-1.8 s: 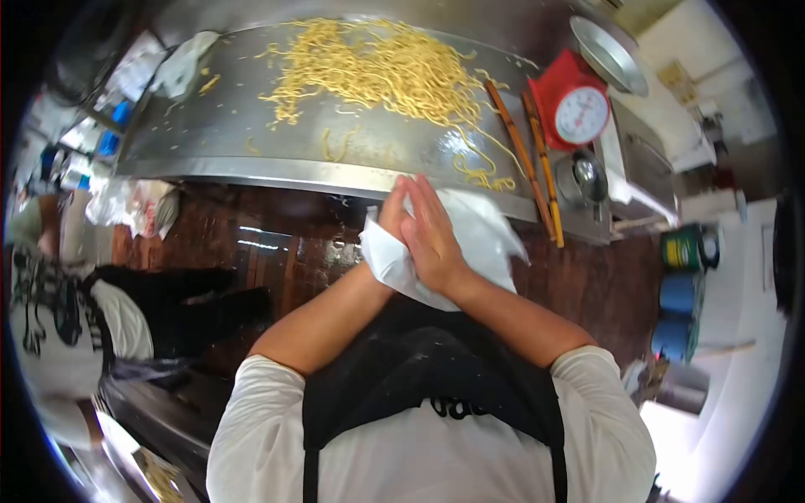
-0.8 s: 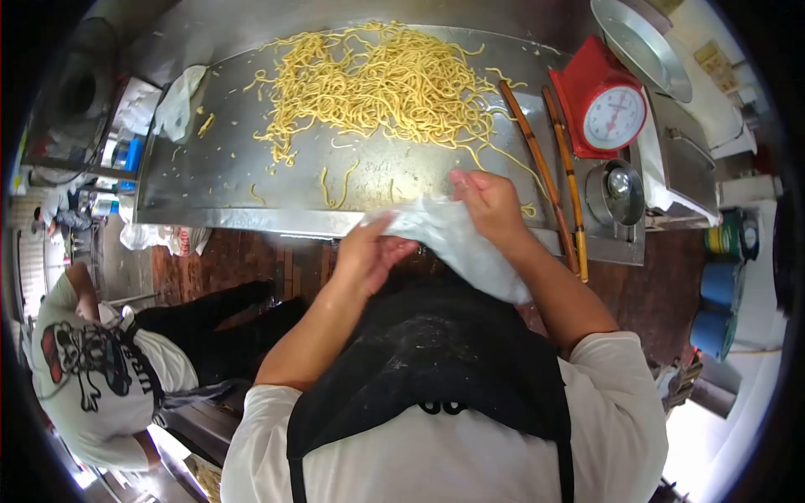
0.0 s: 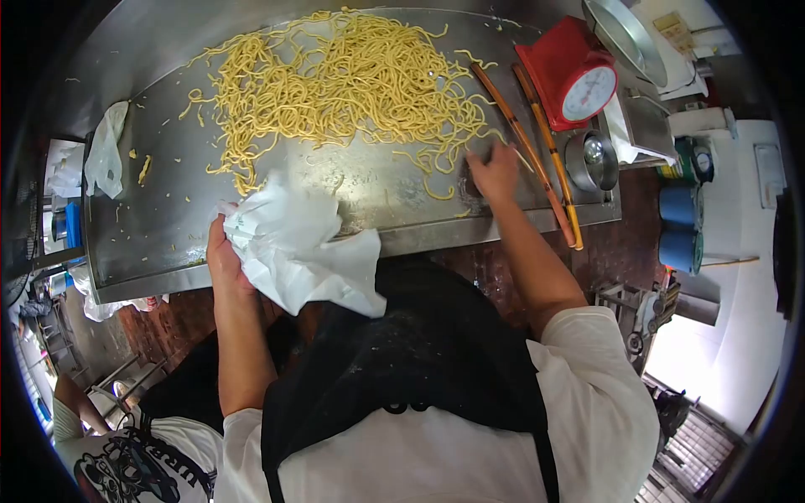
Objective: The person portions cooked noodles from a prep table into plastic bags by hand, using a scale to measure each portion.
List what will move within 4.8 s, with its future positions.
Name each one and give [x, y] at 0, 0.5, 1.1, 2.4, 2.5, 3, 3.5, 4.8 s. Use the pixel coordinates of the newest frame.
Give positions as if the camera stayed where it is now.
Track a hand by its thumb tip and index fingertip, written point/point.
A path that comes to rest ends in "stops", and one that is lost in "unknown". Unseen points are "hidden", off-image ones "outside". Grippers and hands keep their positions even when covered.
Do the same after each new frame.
white plastic bag: [299, 248] [430, 243] [469, 189] [535, 212] [523, 222] [448, 161] [417, 161] [377, 177]
pile of yellow noodles: [342, 88] [342, 88] [342, 88] [342, 88] [342, 88] [313, 85] [313, 103] [338, 127]
left hand: [228, 207]/[249, 194] [377, 186]/[383, 167] [392, 184]/[395, 175] [461, 188]/[481, 198] [454, 185]/[475, 194] [363, 149]/[387, 144] [325, 145]/[330, 145] [310, 177]/[317, 173]
right hand: [468, 153]/[484, 141] [389, 177]/[383, 159] [498, 141]/[498, 134] [483, 96]/[486, 50] [459, 140]/[466, 76] [364, 56]/[363, 33] [362, 119]/[364, 93] [257, 84]/[240, 40]

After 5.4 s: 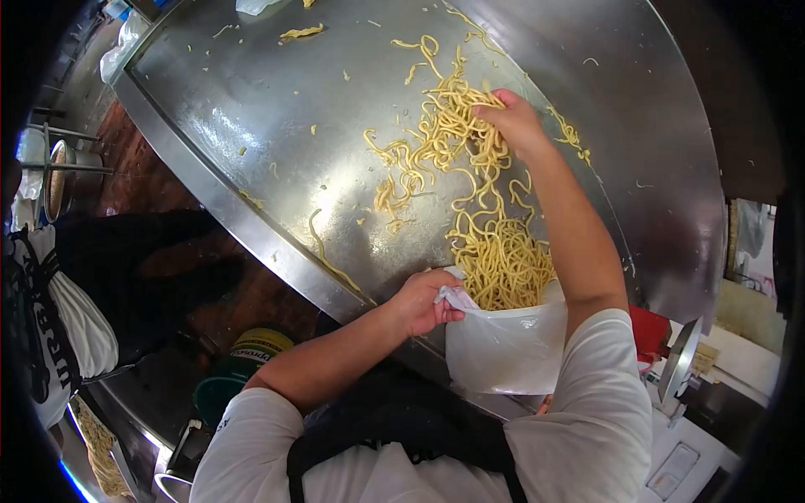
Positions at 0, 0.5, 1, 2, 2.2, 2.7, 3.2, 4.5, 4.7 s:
white plastic bag: [506, 346] [508, 348] [510, 358] [511, 355] [507, 354] [538, 396] [519, 405] [500, 380] [520, 397]
pile of yellow noodles: [497, 245] [502, 257] [510, 278] [517, 274] [514, 283] [542, 383] [529, 372] [519, 392] [535, 406]
left hand: [457, 279]/[466, 279] [457, 278]/[464, 282] [464, 282]/[471, 287] [476, 284]/[481, 287] [493, 276]/[498, 276] [542, 388]/[554, 326] [517, 400]/[531, 332] [515, 411]/[531, 328] [492, 428]/[516, 349]
right hand: [474, 111]/[477, 102] [490, 139]/[491, 132] [546, 231]/[555, 228] [547, 244]/[550, 246] [499, 293]/[494, 274] [517, 382]/[520, 356] [526, 337]/[513, 341] [469, 407]/[464, 395] [537, 381]/[544, 363]

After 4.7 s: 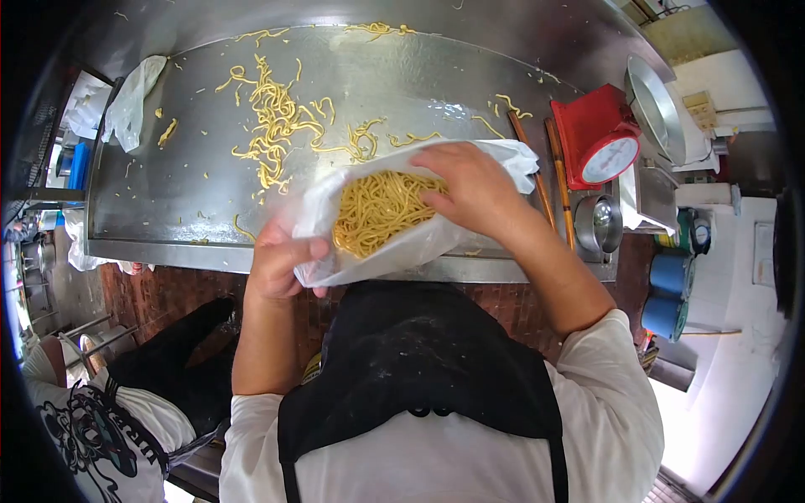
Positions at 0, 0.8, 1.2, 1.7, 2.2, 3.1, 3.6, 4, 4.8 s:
white plastic bag: [396, 220] [198, 309] [174, 310] [154, 307] [226, 252] [279, 243] [278, 244] [274, 226] [255, 238]
pile of yellow noodles: [381, 210] [192, 299] [168, 311] [146, 285] [185, 230] [233, 251] [233, 249] [217, 238] hidden
left hand: [318, 243]/[331, 181] [118, 400]/[98, 298] [114, 398]/[86, 305] [108, 393]/[88, 295] [121, 297]/[134, 201] [194, 300]/[203, 249] [188, 297]/[198, 248] [179, 262]/[191, 209] [284, 258]/[279, 205]
right hand: [429, 203]/[421, 183] [398, 145]/[410, 130] [290, 156]/[283, 142] [266, 107]/[268, 95] [288, 11]/[292, 9] [273, 125]/[300, 99] [270, 94]/[271, 88] [194, 167]/[186, 156] [221, 273]/[233, 248]

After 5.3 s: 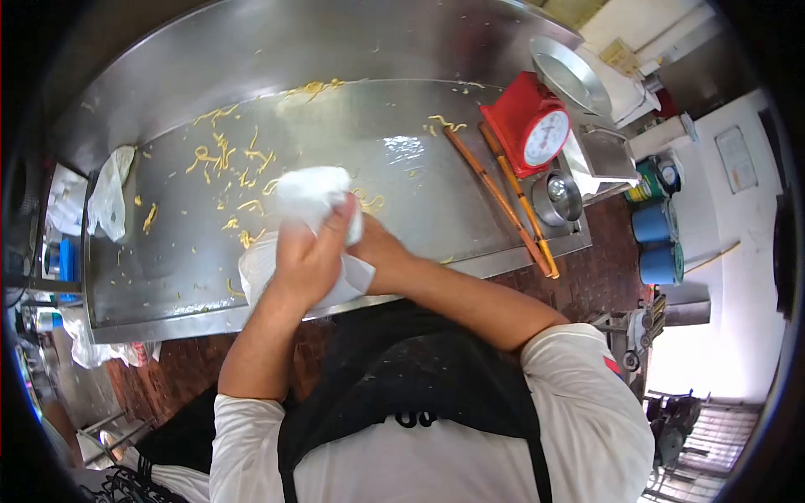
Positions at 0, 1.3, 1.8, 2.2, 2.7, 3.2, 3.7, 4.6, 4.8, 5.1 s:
white plastic bag: [308, 233] [584, 63] [580, 71] stops
scraps of yellow noodles: [245, 176] [245, 176] [245, 176] [245, 176] [245, 176] [245, 176] [245, 176] [283, 190] [280, 182] [280, 182]
pair of long wooden sticks: [509, 199] [509, 199] [494, 174] [527, 197] [501, 179] stops
left hand: [348, 207]/[356, 198] [415, 346]/[396, 337] [335, 379]/[332, 382] [267, 368]/[266, 371] [208, 304]/[186, 299] [210, 291]/[183, 284] [211, 292]/[185, 284] [191, 231]/[183, 230] [175, 263]/[170, 263] [171, 317]/[166, 317]
right hand: [334, 278]/[327, 211] [622, 84]/[631, 77] [503, 214]/[505, 201] [498, 207]/[511, 190] [426, 103]/[450, 100] [265, 108]/[283, 95] [364, 170]/[385, 153] [278, 221]/[273, 173] [306, 273]/[279, 236] [241, 300]/[212, 288]

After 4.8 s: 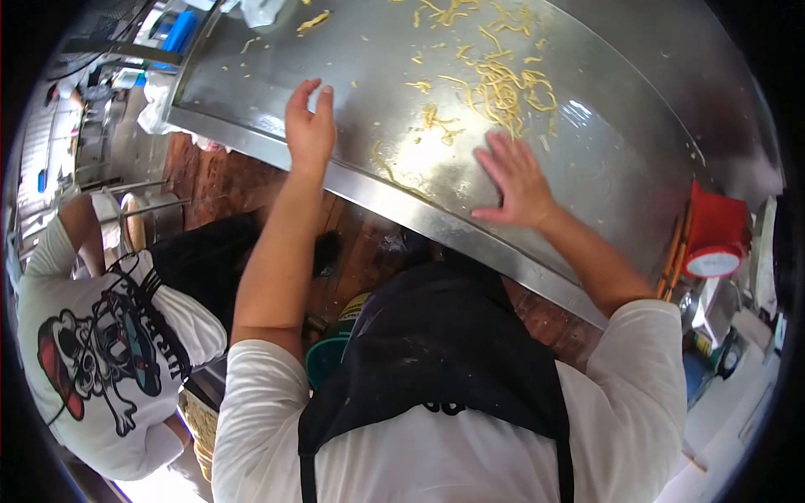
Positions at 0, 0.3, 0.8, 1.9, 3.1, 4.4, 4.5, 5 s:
white plastic bag: [258, 10] [258, 10] [258, 10] outside [278, 60] [381, 80] [395, 71] [356, 61]
scraps of yellow noodles: [497, 88] [497, 88] [497, 88] [491, 69] [491, 52] [407, 80] [408, 90] [369, 100]
left hand: [329, 89]/[320, 84] [283, 144]/[274, 139] [251, 53]/[236, 48] outside [177, 64]/[189, 56] outside outside outside
right hand: [477, 201]/[480, 144] [383, 174]/[359, 142] [265, 94]/[262, 89] [450, 2]/outside [418, 129]/[458, 88] [497, 35]/[506, 42] outside/[487, 2] [356, 98]/[362, 86]

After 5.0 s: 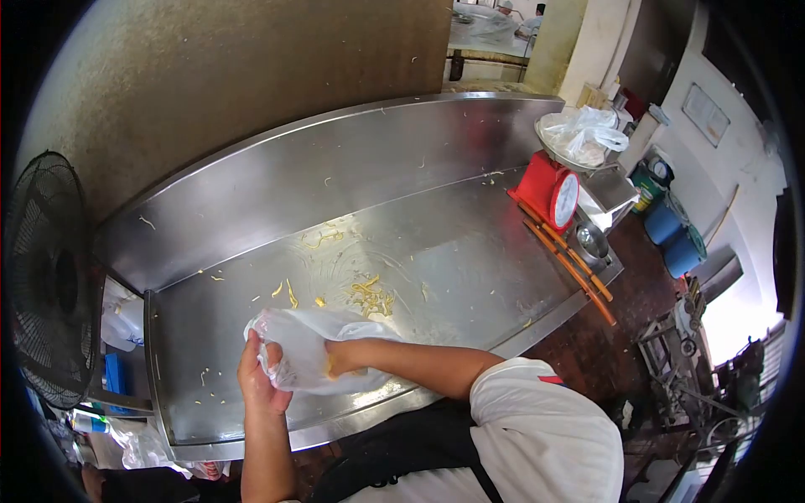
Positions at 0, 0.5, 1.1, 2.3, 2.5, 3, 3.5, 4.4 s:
white plastic bag: [312, 352] [283, 364] [235, 403] [267, 387] [270, 387] [262, 382] [258, 367] [272, 376]
scraps of yellow noodles: [330, 367] [323, 365] [256, 393] [289, 375] [294, 378] [289, 386] [293, 391] [297, 378]
left hand: [247, 330]/[271, 323] [188, 352]/[211, 349] [139, 406]/[168, 387] [188, 385]/[207, 365] [189, 382]/[208, 365] [192, 358]/[208, 352] [192, 350]/[203, 350] [194, 378]/[202, 371]
right hand: [323, 371]/[318, 363] [353, 337]/[339, 335] [336, 345]/[327, 316] [302, 318]/[307, 313] [311, 293]/[320, 288] [244, 326]/[248, 337] [289, 387]/[291, 382] [320, 222]/[325, 214]

